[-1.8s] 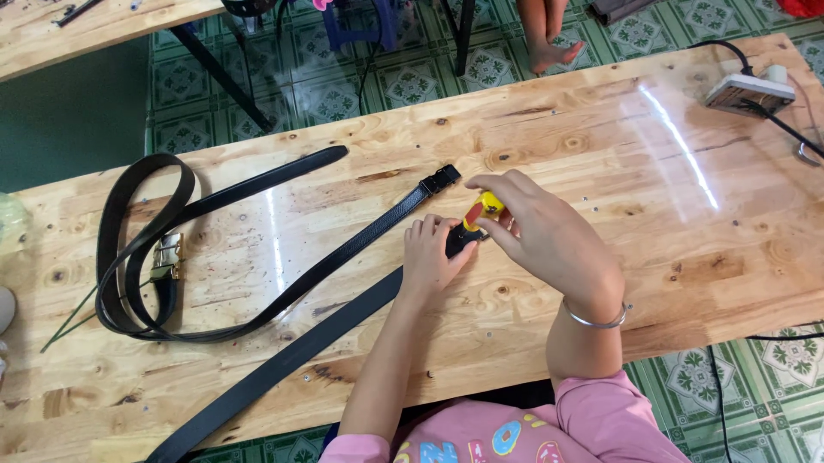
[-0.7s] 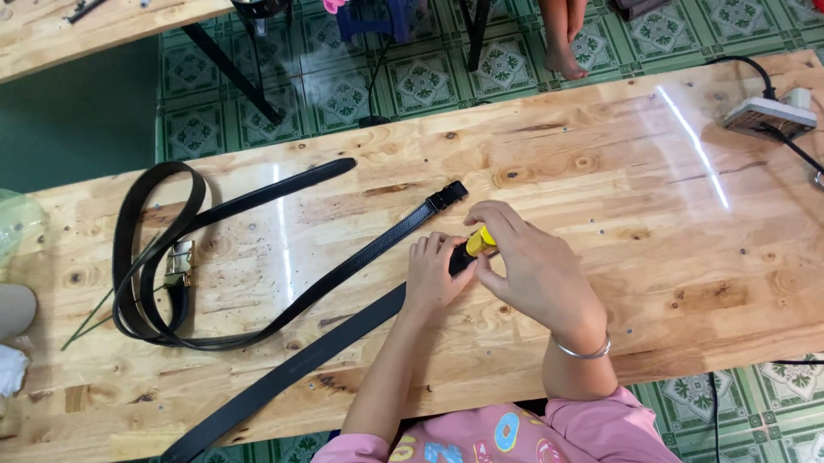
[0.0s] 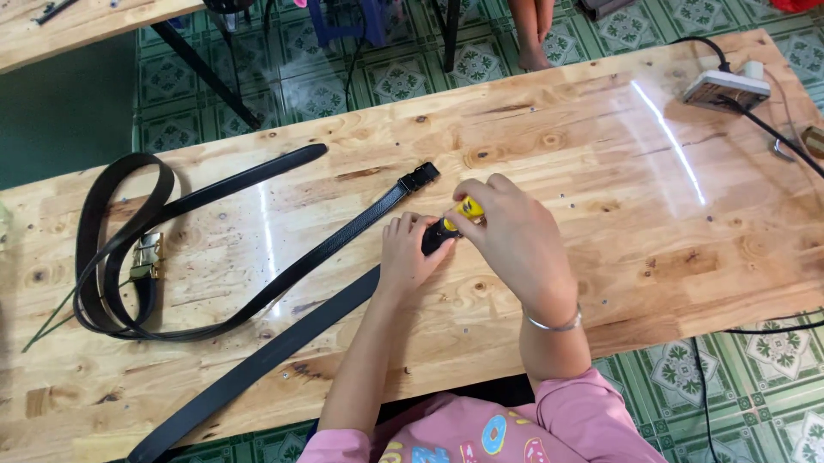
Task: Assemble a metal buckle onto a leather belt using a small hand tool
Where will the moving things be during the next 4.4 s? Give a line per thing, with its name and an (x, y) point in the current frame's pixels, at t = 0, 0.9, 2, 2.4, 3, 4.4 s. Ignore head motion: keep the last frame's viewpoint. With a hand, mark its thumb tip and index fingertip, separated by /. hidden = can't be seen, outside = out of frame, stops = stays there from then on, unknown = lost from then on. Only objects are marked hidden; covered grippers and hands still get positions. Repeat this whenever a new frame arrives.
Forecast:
yellow and red screwdriver: (463, 212) (449, 209) (447, 204) (446, 215) stops
right hand: (453, 217)/(459, 205) (456, 220)/(434, 185) (444, 221)/(427, 183) (436, 228)/(426, 209) (450, 227)/(431, 193) (447, 230)/(430, 206)

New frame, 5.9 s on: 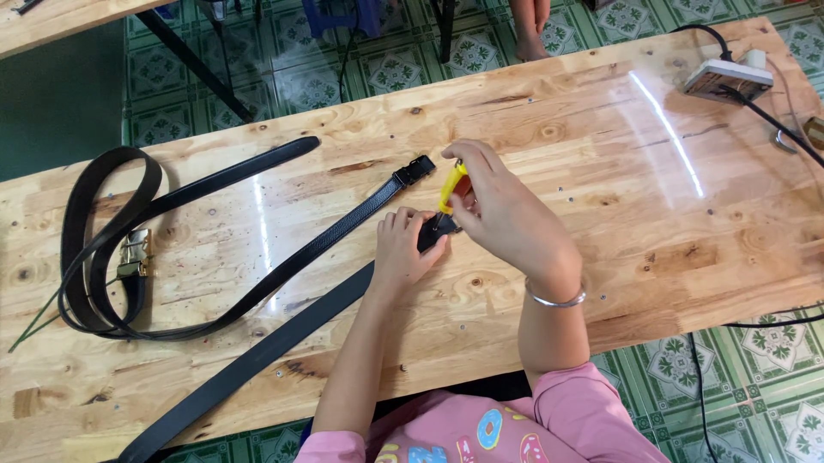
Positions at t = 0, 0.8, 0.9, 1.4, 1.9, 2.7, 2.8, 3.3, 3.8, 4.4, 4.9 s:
yellow and red screwdriver: (452, 188) (453, 198) (449, 203) (440, 210) (435, 213) (437, 215) (438, 212) (449, 198) (449, 201) (459, 193) (459, 192)
right hand: (454, 197)/(445, 153) (445, 208)/(440, 178) (451, 221)/(436, 189) (445, 230)/(429, 202) (433, 228)/(418, 201) (433, 228)/(418, 202) (434, 223)/(415, 196) (464, 205)/(440, 171) (462, 203)/(438, 176) (455, 201)/(443, 162) (468, 202)/(450, 168)

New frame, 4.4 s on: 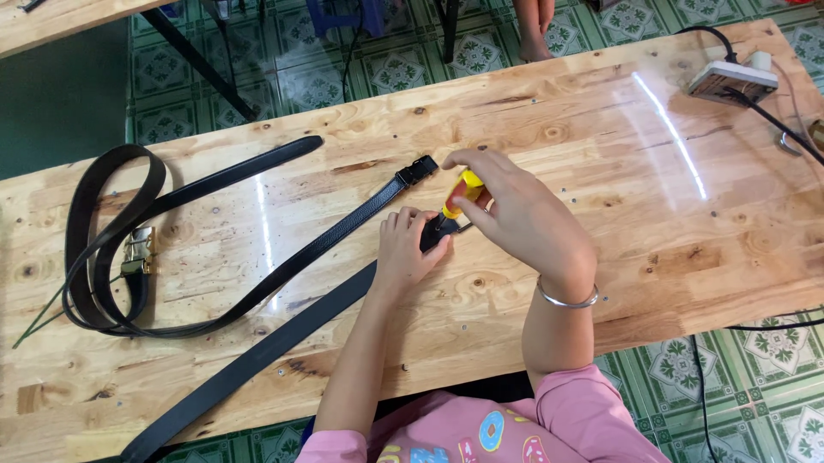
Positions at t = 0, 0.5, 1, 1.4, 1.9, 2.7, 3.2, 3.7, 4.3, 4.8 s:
yellow and red screwdriver: (462, 193) (462, 192) (465, 193) (464, 192) (451, 201) (461, 205) (460, 206) (462, 189) (458, 209) (447, 224)
left hand: (448, 239)/(434, 218) (446, 238)/(435, 219) (447, 239)/(435, 219) (446, 239)/(434, 218) (449, 238)/(435, 218) (446, 240)/(435, 219) (447, 239)/(435, 218) (450, 241)/(436, 219) outside outside
right hand: (458, 201)/(446, 162) (471, 202)/(453, 168) (461, 197)/(458, 171) (468, 204)/(460, 169) (453, 219)/(439, 176) (472, 221)/(458, 179) (470, 222)/(457, 181) (462, 202)/(451, 165) (459, 218)/(450, 189) (452, 236)/(430, 207)

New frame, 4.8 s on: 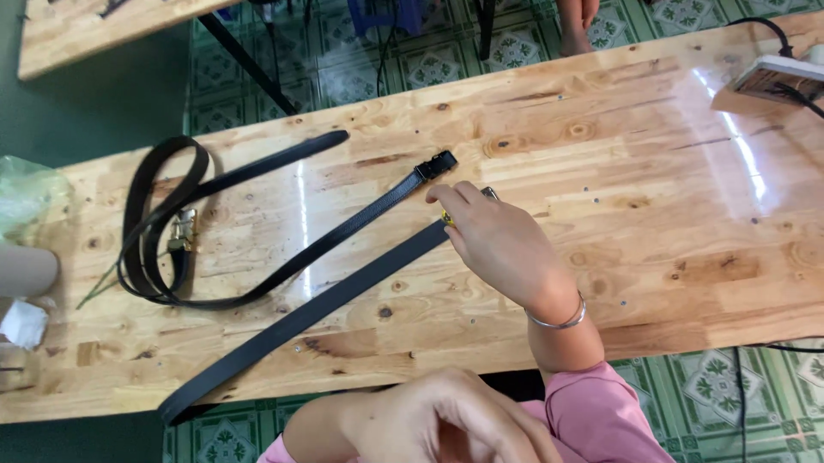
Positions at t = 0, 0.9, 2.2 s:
yellow and red screwdriver: (448, 217) (451, 209) (452, 187)
left hand: outside (378, 264)/(383, 262) (456, 232)/(441, 215)
right hand: (452, 229)/(433, 199) (462, 217)/(442, 191) (452, 198)/(444, 163)

